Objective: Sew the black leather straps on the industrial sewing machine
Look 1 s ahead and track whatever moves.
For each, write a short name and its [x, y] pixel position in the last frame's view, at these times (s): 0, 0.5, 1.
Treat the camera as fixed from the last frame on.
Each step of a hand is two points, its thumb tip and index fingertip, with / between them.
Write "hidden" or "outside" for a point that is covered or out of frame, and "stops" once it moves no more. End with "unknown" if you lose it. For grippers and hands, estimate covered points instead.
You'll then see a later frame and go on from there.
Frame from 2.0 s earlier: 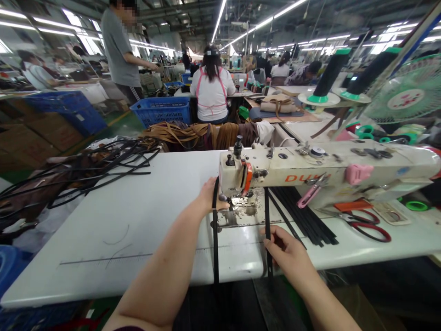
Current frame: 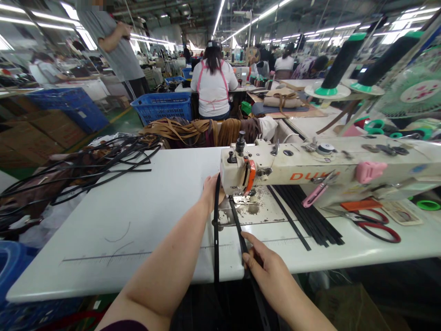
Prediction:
right hand: [243, 252]/[237, 232] [242, 249]/[236, 231] [256, 232]/[248, 226]

